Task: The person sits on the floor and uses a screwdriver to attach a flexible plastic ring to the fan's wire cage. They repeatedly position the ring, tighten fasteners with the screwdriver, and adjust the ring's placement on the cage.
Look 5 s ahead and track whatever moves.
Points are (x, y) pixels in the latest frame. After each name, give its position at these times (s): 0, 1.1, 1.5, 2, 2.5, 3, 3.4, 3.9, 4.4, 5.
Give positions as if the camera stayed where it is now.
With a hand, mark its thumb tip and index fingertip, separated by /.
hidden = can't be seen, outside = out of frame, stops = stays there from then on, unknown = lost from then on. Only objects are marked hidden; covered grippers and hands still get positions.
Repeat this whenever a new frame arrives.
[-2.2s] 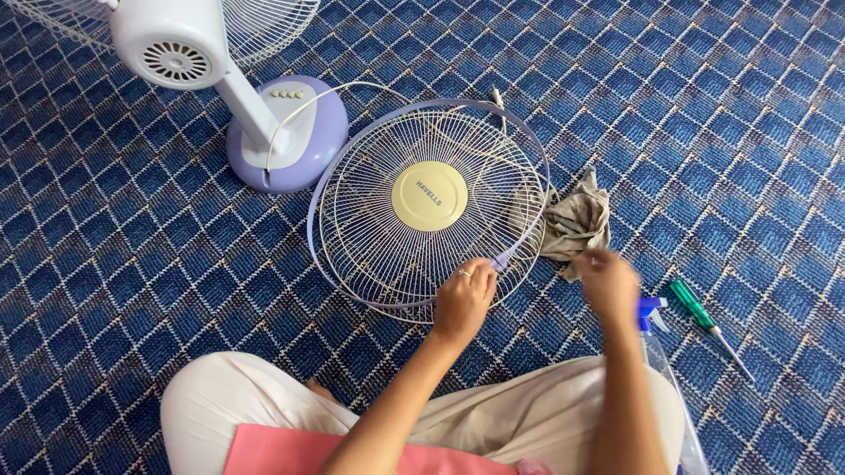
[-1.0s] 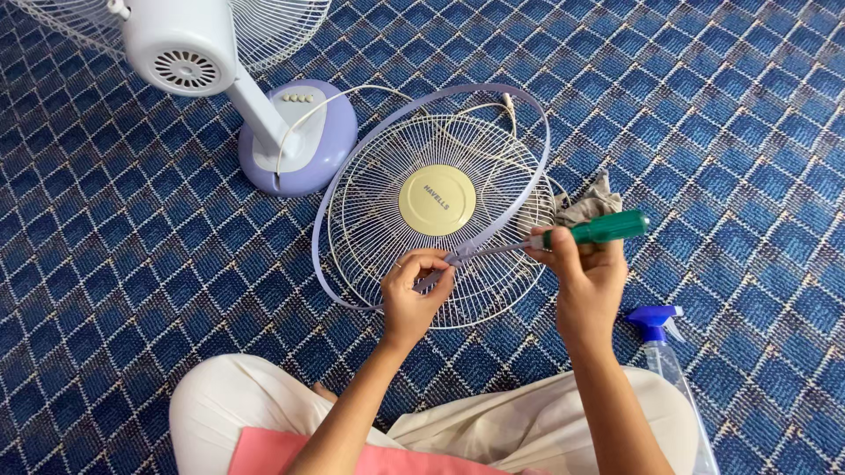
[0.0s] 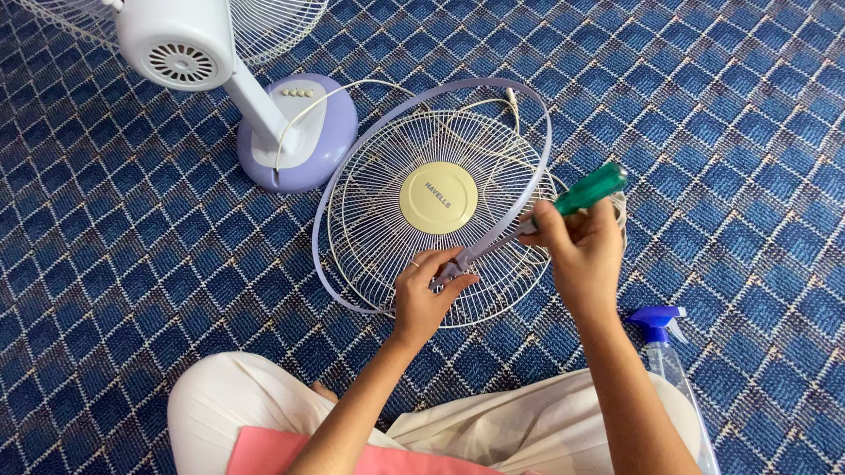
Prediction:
lavender flexible plastic ring: (432, 195) (357, 139) (350, 144) (346, 139) (344, 142) (359, 157) (367, 152) (353, 146) (354, 145) (364, 162)
green-handled screwdriver: (545, 218) (507, 259) (489, 244) (473, 240) (458, 266) (474, 226) (462, 252) (463, 258) (501, 251) (479, 225)
left hand: (476, 278)/(461, 248) (450, 278)/(440, 254) (453, 259)/(454, 239) (465, 265)/(460, 246) (462, 267)/(456, 250) (475, 282)/(474, 262) (472, 280)/(472, 262) (459, 271)/(453, 252) (463, 284)/(459, 247) (446, 256)/(481, 253)
right hand: (542, 203)/(553, 198) (508, 255)/(514, 231) (492, 247)/(504, 216) (476, 251)/(478, 231) (450, 259)/(490, 248) (465, 220)/(484, 218) (516, 247)/(509, 215) (478, 249)/(499, 212) (497, 216)/(508, 230) (516, 213)/(504, 207)

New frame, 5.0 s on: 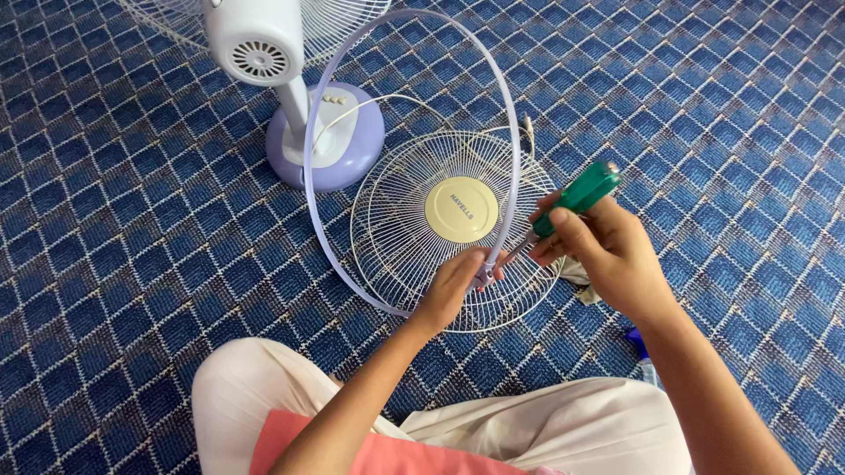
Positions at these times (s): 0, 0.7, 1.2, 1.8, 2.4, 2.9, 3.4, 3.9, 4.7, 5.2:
lavender flexible plastic ring: (411, 162) (416, 168) (440, 164) (442, 163) (432, 176) (437, 184) (435, 186) (429, 184) stops
green-handled screwdriver: (556, 216) (571, 226) (567, 227) (565, 246) (558, 255) (553, 259) (552, 267) (671, 238) (627, 273) (521, 305)
left hand: (479, 254)/(507, 255) (495, 263)/(515, 264) (497, 269)/(517, 273) (490, 270)/(509, 273) (492, 281)/(507, 284) (487, 278)/(503, 288) (489, 285)/(505, 291) (475, 269)/(495, 278) (483, 265)/(505, 269) (480, 248)/(487, 253)
right hand: (560, 217)/(545, 211) (557, 207)/(568, 233) (567, 208)/(619, 155) (578, 229)/(610, 206) (594, 210)/(614, 236) (575, 256)/(576, 231) (558, 232)/(591, 269) (721, 220)/(714, 258) (662, 265)/(643, 273) (489, 305)/(503, 266)

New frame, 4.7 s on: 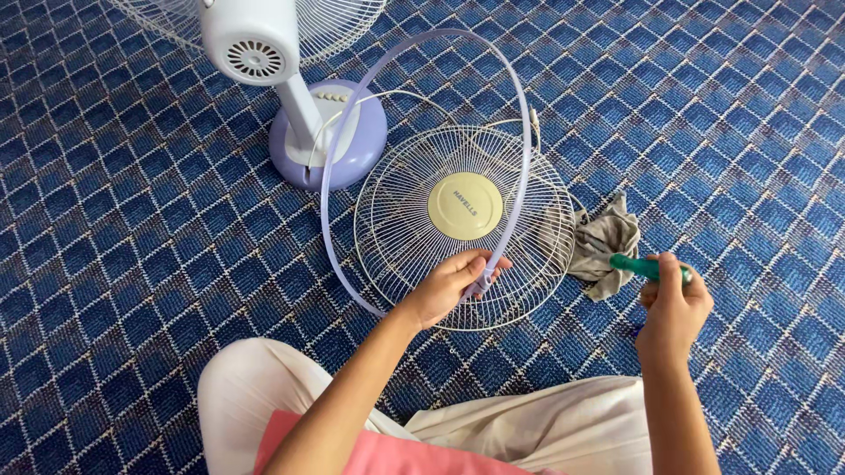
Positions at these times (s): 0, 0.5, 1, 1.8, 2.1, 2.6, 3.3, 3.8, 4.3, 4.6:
lavender flexible plastic ring: (425, 173) (428, 173) (428, 184) (431, 178) (456, 143) (547, 107) (518, 94) (467, 83) stops
green-handled screwdriver: (634, 267) (524, 301) (523, 292) (538, 292) (548, 298) (563, 299) (547, 298) (594, 288) (658, 286) (631, 279)
left hand: (485, 261)/(508, 264) (483, 244)/(490, 249) (494, 276)/(503, 242) (505, 285)/(507, 259) (506, 279)/(511, 264) (523, 279)/(538, 257) (518, 249)/(538, 253) (512, 247)/(544, 255) (513, 243)/(547, 245) (511, 240)/(546, 243)
right hand: (670, 257)/(651, 266) (491, 302)/(505, 261) (501, 286)/(511, 260) (509, 285)/(523, 265) (513, 287)/(531, 270) (528, 280)/(548, 269) (519, 284)/(523, 266) (590, 266)/(585, 258) (738, 299)/(732, 272) (682, 277)/(700, 262)

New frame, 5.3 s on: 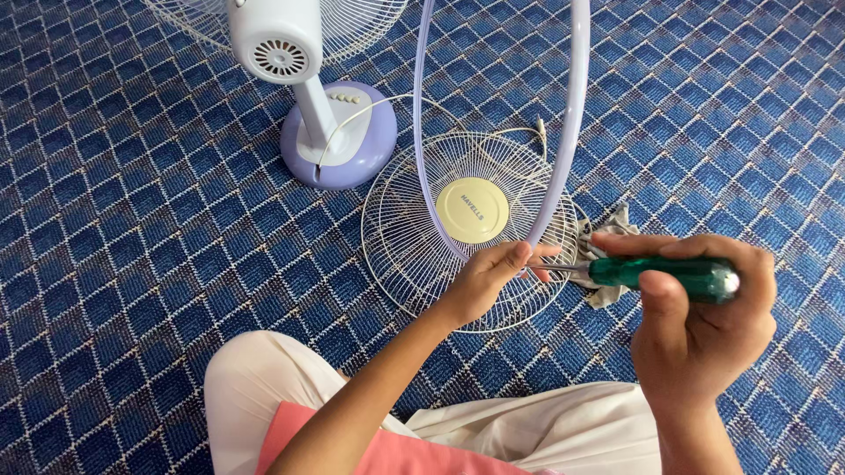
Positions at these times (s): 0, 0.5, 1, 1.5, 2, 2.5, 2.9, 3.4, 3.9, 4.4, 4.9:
lavender flexible plastic ring: (499, 90) (529, 97) (586, 156) (550, 197) (503, 198) (520, 196) (505, 197) (510, 206) (506, 197) (497, 200) (510, 188)
green-handled screwdriver: (625, 272) (616, 257) (638, 266) (623, 286) (592, 310) (578, 306) (570, 307) (573, 309) (554, 320) (559, 289) (546, 295)
left hand: (525, 248)/(555, 250) (532, 260)/(551, 277) (523, 299)/(539, 276) (506, 291)/(517, 269) (490, 280)/(497, 258) (484, 263)/(493, 248) (485, 263)/(486, 251) (481, 265)/(484, 262) (472, 255)/(485, 248) (470, 257)/(479, 247) (471, 242)/(478, 234)
right hand: (650, 262)/(682, 248) (632, 211)/(656, 217) (669, 228)/(709, 218) (657, 300)/(682, 267) (621, 349)/(628, 306) (607, 321)/(610, 317) (608, 310)/(593, 342) (586, 336)/(594, 302) (580, 318)/(562, 353) (584, 305)/(582, 280) (553, 308)/(560, 311)

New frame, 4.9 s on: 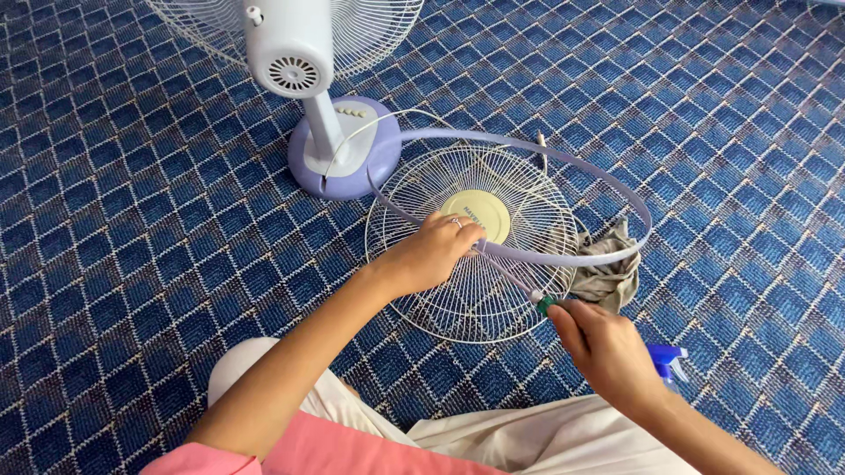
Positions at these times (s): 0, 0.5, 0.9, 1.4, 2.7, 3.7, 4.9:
lavender flexible plastic ring: (510, 197) (497, 195) (499, 199) (502, 194) (531, 176) (474, 228) (471, 242)
green-handled screwdriver: (544, 302) (543, 302) (551, 280) (534, 309) (576, 300) (715, 361) (716, 367)
left hand: (472, 249)/(479, 241) (473, 244)/(480, 241) (475, 248)/(478, 241) (466, 243)/(476, 242) (465, 247)/(469, 228) (460, 336)/(459, 318) (418, 336)/(420, 336)
right hand: (551, 314)/(557, 318) (551, 321)/(562, 303) (580, 300)/(565, 266) (544, 310)/(531, 325) (563, 320)/(581, 299) (710, 363)/(725, 367) (479, 356)/(475, 346)

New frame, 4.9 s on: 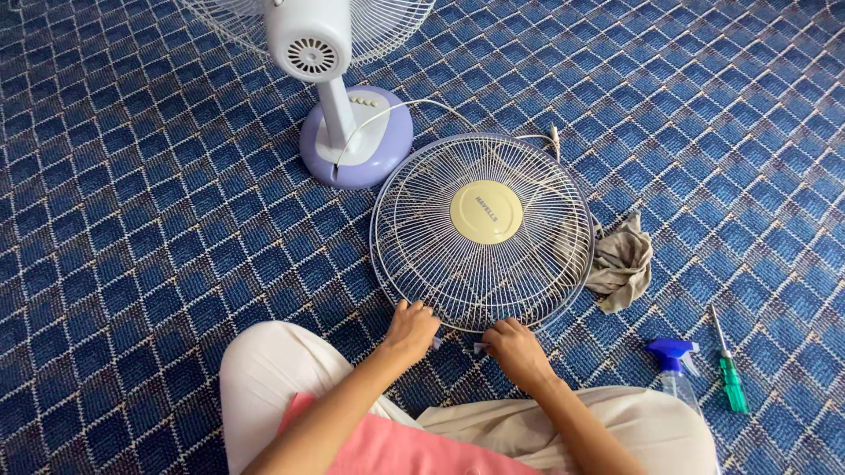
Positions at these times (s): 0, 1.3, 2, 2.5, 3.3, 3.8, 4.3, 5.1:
lavender flexible plastic ring: (482, 237) (486, 235) (496, 226) (491, 215) (496, 212) (486, 210) (508, 196) (543, 101)
left hand: (427, 331)/(429, 331) (456, 331)/(458, 324) (474, 315)/(470, 305) (493, 302)/(489, 296) (500, 293)/(499, 293) (499, 312)/(498, 298) (524, 277)/(517, 266) (541, 215)/(541, 201)
right hand: (489, 351)/(485, 341) (488, 337)/(482, 329) (497, 320)/(496, 309) (515, 308)/(517, 299) (512, 318)/(515, 301) (509, 317)/(502, 301) (532, 298)/(529, 280) (724, 370)/(731, 369)

